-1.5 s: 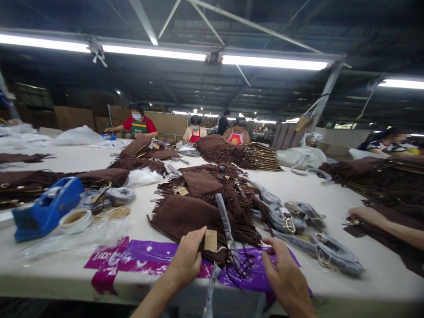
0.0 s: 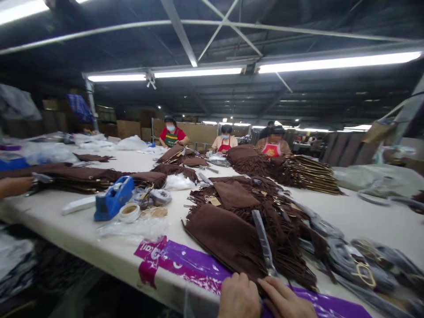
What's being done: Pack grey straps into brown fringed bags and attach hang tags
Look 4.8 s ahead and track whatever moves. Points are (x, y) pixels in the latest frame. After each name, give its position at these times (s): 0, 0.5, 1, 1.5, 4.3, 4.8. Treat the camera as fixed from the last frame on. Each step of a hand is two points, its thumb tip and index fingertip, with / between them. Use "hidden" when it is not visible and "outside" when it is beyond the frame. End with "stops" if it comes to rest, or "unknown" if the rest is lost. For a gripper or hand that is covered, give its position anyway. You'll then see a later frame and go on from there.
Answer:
brown fringed bag: (229, 240) (236, 241) (229, 229) stops
coiled grey strap: (354, 269) hidden hidden hidden (373, 257) (370, 261)
left hand: (258, 301)/(254, 293) (188, 235)/(189, 234) (153, 226)/(160, 221) (158, 235)/(166, 222) (339, 251)/(370, 253) (347, 243)/(356, 246)

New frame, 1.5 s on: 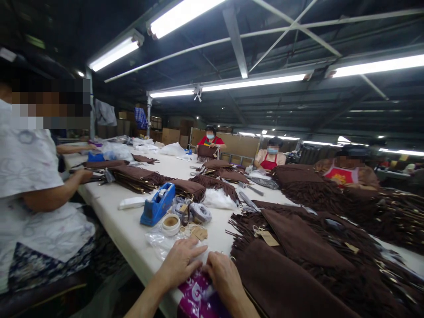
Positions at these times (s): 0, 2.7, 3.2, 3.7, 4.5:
left hand: (199, 263)/(208, 248) outside outside outside unknown

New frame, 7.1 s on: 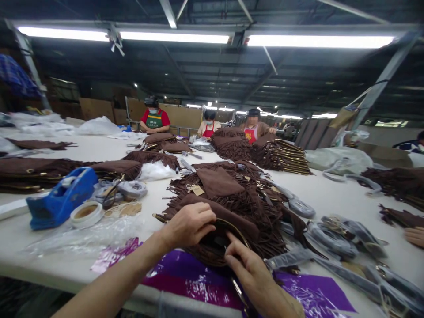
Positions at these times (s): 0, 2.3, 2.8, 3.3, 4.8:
brown fringed bag: (213, 230) (213, 232) (213, 231) (213, 231) (212, 215)
right hand: (226, 256)/(226, 264) (249, 264)/(241, 265) (250, 262)/(245, 266) (248, 258)/(242, 260) (240, 200)/(236, 201)

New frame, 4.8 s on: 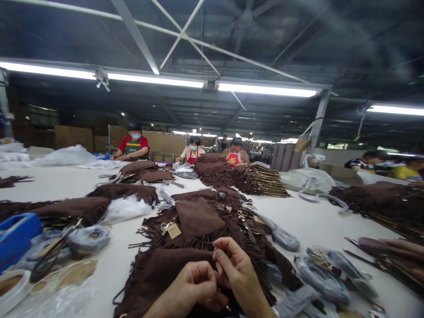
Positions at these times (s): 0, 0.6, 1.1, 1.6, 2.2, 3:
left hand: (223, 289)/(214, 288) (222, 275)/(217, 286) (216, 265)/(208, 273) (215, 266)/(215, 257) (217, 283)/(216, 256) (210, 285)/(218, 262)
right hand: (214, 249)/(213, 248) (228, 247)/(223, 257) (221, 261)/(219, 271) (219, 262)/(218, 273) (214, 270)/(216, 284) (217, 278)/(218, 292)

